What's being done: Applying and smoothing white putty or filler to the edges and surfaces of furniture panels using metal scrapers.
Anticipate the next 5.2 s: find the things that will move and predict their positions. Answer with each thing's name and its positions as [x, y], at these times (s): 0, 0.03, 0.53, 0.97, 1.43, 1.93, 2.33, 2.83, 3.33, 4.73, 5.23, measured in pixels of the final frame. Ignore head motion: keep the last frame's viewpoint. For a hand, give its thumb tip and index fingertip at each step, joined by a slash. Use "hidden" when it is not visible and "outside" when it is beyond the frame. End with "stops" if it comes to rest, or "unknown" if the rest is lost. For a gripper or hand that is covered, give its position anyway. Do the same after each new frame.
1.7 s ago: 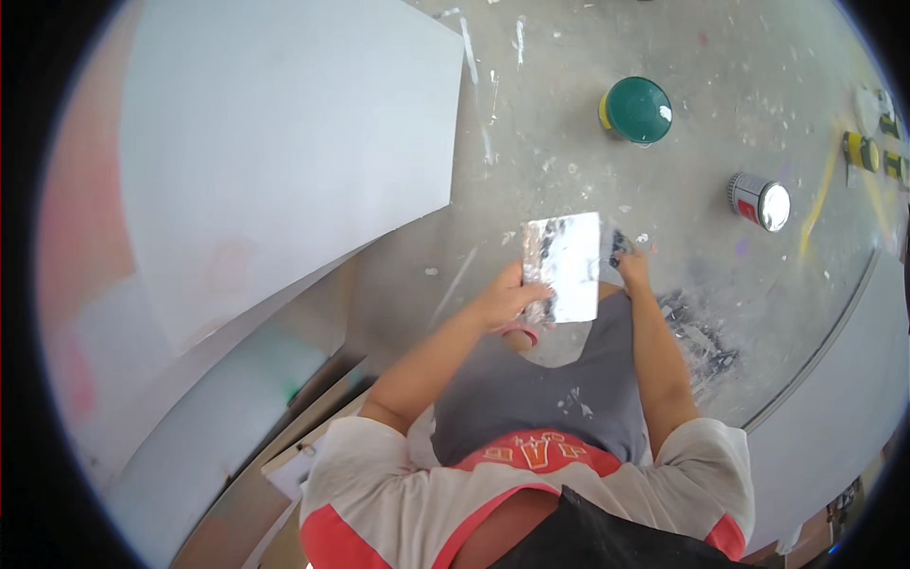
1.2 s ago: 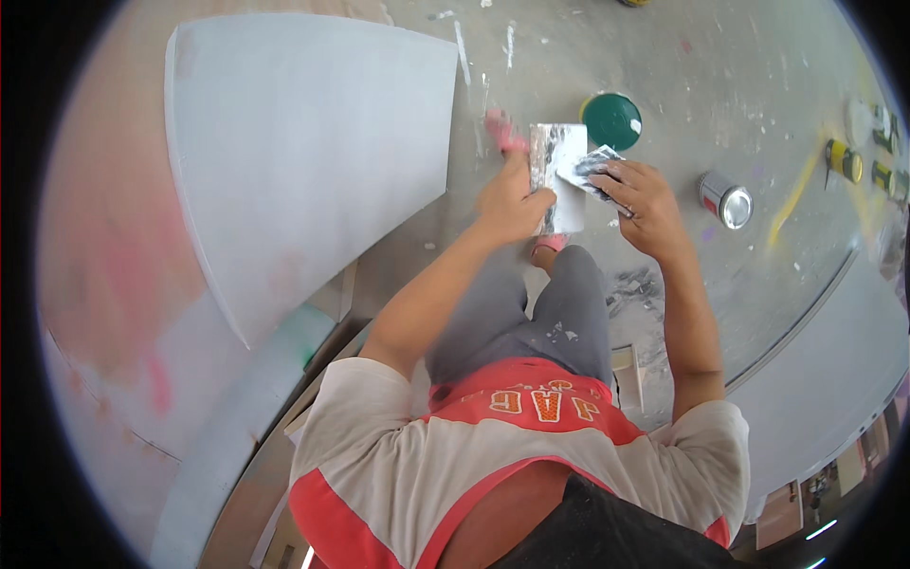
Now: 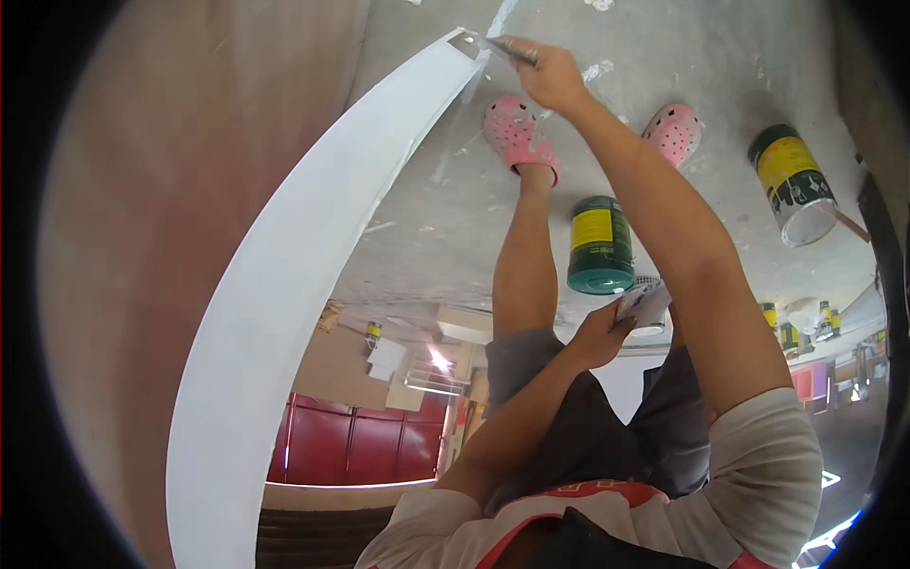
wide metal scraper: [643, 302] [643, 303] [642, 307] [634, 305] [625, 304] [640, 292] [610, 282] [541, 286] [499, 293] [463, 356] outside
small metal scraper: [496, 47] [499, 62] [499, 60] [432, 131] [456, 99] [475, 64] [391, 140] [368, 176] [409, 102] hidden outside
left hand: [632, 318]/[635, 309] [633, 318]/[635, 308] [631, 320]/[634, 302] [631, 315]/[635, 293] [633, 314]/[637, 292] [620, 310]/[629, 288] [601, 299]/[601, 274] [536, 311]/[535, 288] [497, 322]/[500, 304] [457, 382]/[450, 352] outside
right hand: [516, 68]/[502, 49] [515, 78]/[502, 59] [514, 60]/[502, 58] [477, 138]/[443, 125] [497, 115]/[470, 88] [491, 66]/[496, 69] [435, 154]/[439, 141] [413, 206]/[374, 166] [425, 110]/[440, 101] unknown

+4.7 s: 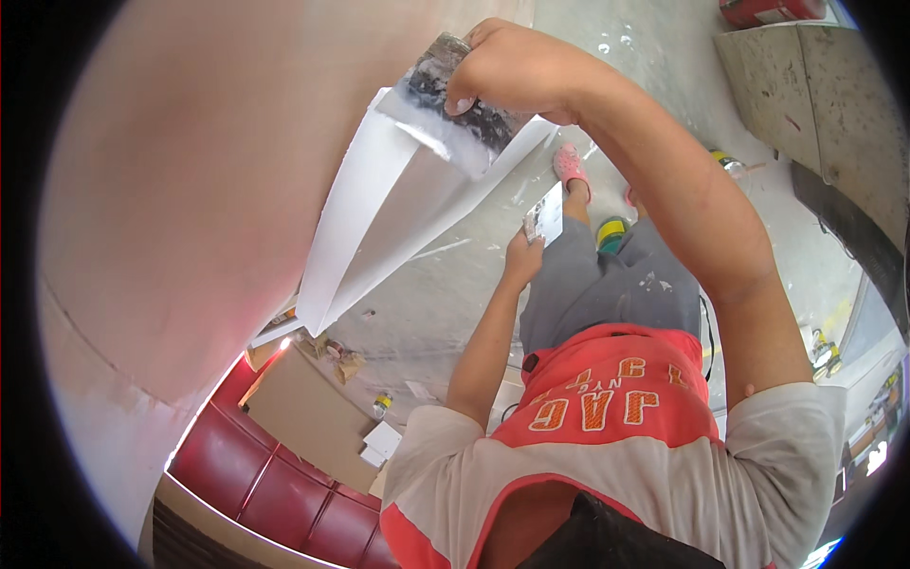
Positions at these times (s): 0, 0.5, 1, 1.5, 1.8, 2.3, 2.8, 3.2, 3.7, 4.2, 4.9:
wide metal scraper: [545, 218] [542, 214] [491, 292] [418, 248] [388, 334] [404, 317] [421, 292] [424, 317] [425, 303] [392, 310] [405, 308]
small metal scraper: [448, 107] [623, 234] [454, 48] [469, 251] [489, 118] [404, 67] [472, 19] [440, 71] [449, 7] [482, 264] [379, 250]
left hand: [538, 238]/[535, 222] [546, 253]/[555, 200] [489, 335]/[473, 274] [457, 280]/[417, 248] [413, 365]/[372, 344] [415, 344]/[388, 316] [426, 319]/[405, 283] [431, 340]/[412, 309] [431, 326]/[411, 295] [395, 342]/[384, 296] [406, 331]/[389, 298]
right hand: [454, 105]/[465, 91] [663, 258]/[630, 268] [476, 62]/[459, 47] [528, 220]/[473, 239] [525, 111]/[478, 107] [432, 25]/[410, 48] [505, 3]/[459, 1] [484, 46]/[451, 54] outside [514, 255]/[469, 258] [390, 255]/[382, 251]

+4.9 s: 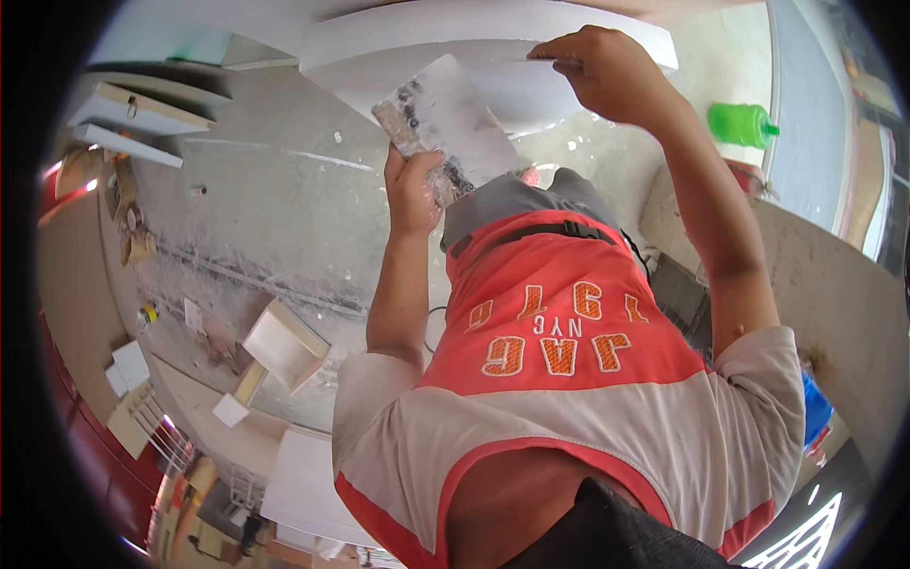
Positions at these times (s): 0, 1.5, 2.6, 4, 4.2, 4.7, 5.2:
wide metal scraper: [446, 128] [347, 154] [369, 135] [331, 126] [330, 141] [343, 135] [371, 89]
small metal scraper: [552, 60] hidden hidden [656, 75] [654, 75] [453, 64] [489, 135]
left hand: [429, 151]/[422, 110] [328, 181]/[333, 143] [333, 152]/[355, 110] [305, 151]/[315, 112] [308, 166]/[317, 127] [322, 157]/[333, 121] [337, 112]/[362, 78]
right hand: [565, 71]/[543, 63] [640, 40]/[644, 45] [679, 69]/[674, 70] [677, 90]/[669, 69] [672, 79]/[675, 84] [471, 89]/[454, 63] [479, 187]/[482, 129]

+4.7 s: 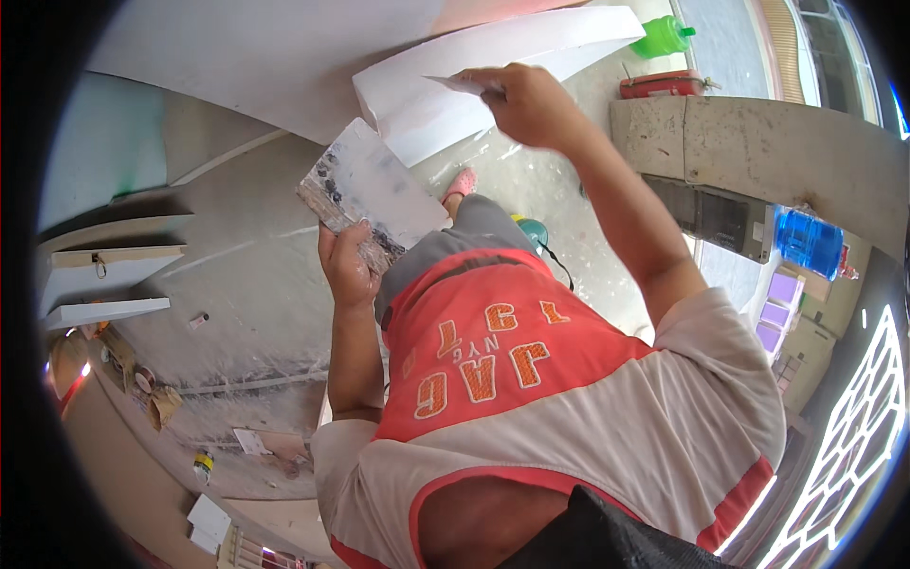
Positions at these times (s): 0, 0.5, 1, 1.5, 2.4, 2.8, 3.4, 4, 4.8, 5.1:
wide metal scraper: [373, 193] [412, 134] [395, 140] [474, 159] [454, 210] [459, 205] [419, 228] [401, 254] [373, 272] [368, 280]
small metal scraper: [464, 84] [535, 142] [640, 90] [544, 134] [552, 94] [552, 55] [568, 34] [512, 43] [458, 75] [406, 117]
left hand: [363, 225]/[352, 184] [388, 170]/[394, 126] [372, 176]/[374, 129] [472, 208]/[459, 157] [456, 244]/[431, 201] [464, 245]/[432, 192] [422, 266]/[387, 221] [407, 295]/[375, 249] [375, 305]/[350, 264] [373, 309]/[353, 272]
right hand: [493, 104]/[463, 83] [538, 191]/[534, 138] [639, 95]/[634, 90] [556, 145]/[548, 131] [565, 101]/[560, 93] [560, 63]/[562, 55] [579, 39]/[580, 31] [524, 47]/[526, 38] [470, 79]/[476, 65] [429, 123]/[430, 108]

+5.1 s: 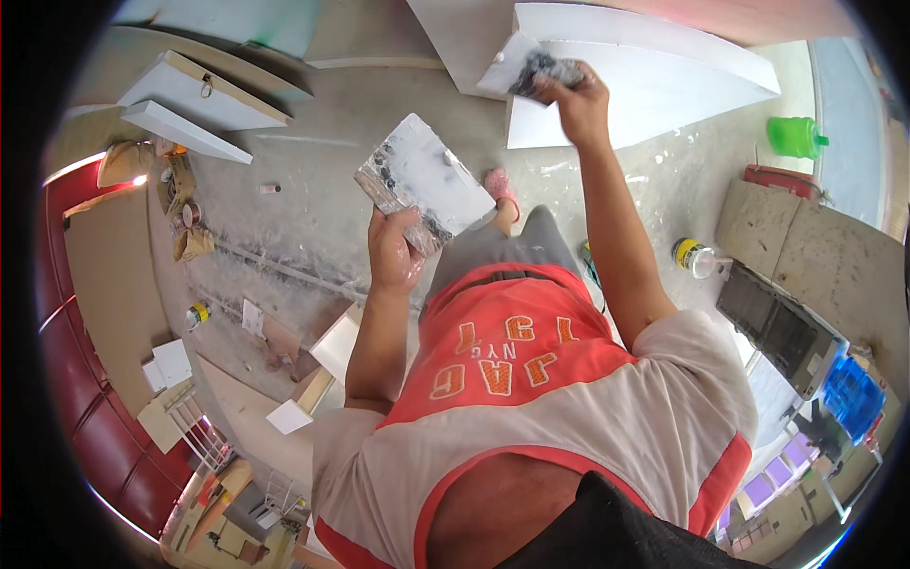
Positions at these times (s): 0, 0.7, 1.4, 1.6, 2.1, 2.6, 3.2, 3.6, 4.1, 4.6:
wide metal scraper: [424, 184] [375, 172] [293, 126] [307, 110] [301, 137] [366, 97] [331, 99] [326, 113] [382, 77] [416, 81]
small metal scraper: [523, 71] [581, 157] [652, 65] [564, 74] [586, 84] [437, 98] [555, 96] [608, 101] [407, 118] [507, 112]
left hand: [413, 208]/[415, 173] [355, 199]/[370, 160] [277, 143]/[288, 120] [291, 128]/[303, 108] [285, 154]/[298, 133] [338, 113]/[358, 96] [303, 115]/[331, 87] [302, 127]/[327, 101] [360, 95]/[389, 68] [388, 93]/[406, 73]
right hand: [541, 84]/[548, 73] [589, 172]/[597, 159] [665, 72]/[659, 56] [570, 89]/[565, 82] [562, 132]/[564, 120] [442, 125]/[427, 88] [613, 44]/[590, 24] [636, 117]/[610, 95] [420, 166]/[391, 128] [519, 147]/[515, 113]

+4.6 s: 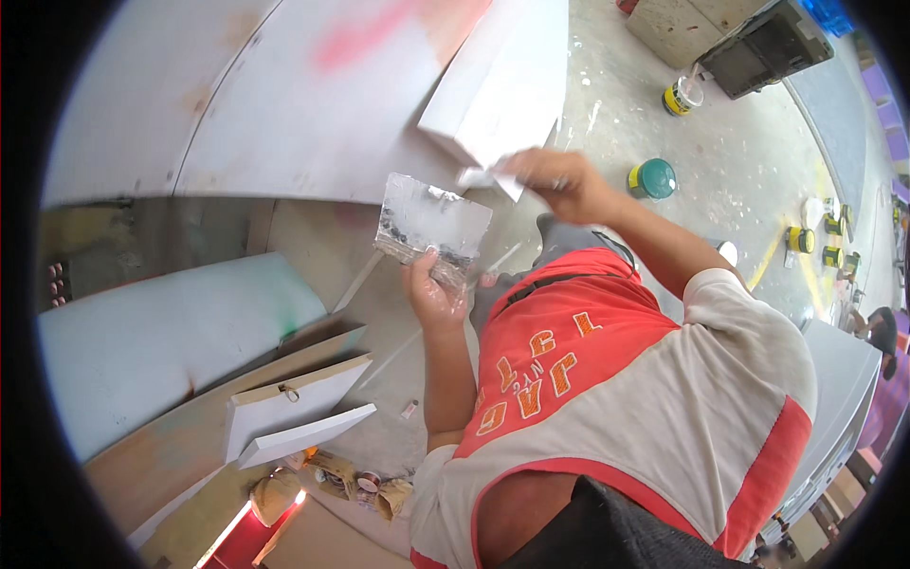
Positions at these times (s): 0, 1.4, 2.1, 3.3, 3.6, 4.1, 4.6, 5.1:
wide metal scraper: [432, 228] [473, 218] [443, 318] [404, 309] [413, 284] [398, 282] [387, 321] [403, 282]
small metal scraper: [500, 176] [526, 22] [480, 99] [564, 5] [489, 75] [497, 124] [503, 169] [472, 214]
left hand: [428, 253]/[420, 232] [479, 251]/[457, 217] [450, 350]/[428, 317] [416, 333]/[401, 309] [427, 311]/[411, 287] [405, 313]/[389, 287] [385, 343]/[378, 322] [403, 314]/[402, 289]
right hand: [531, 184]/[506, 171] [528, 4]/outside [484, 89]/[478, 77] [572, 3]/outside [503, 93]/[491, 83] [520, 49]/[517, 38] [511, 157]/[509, 156] [499, 215]/[484, 207]

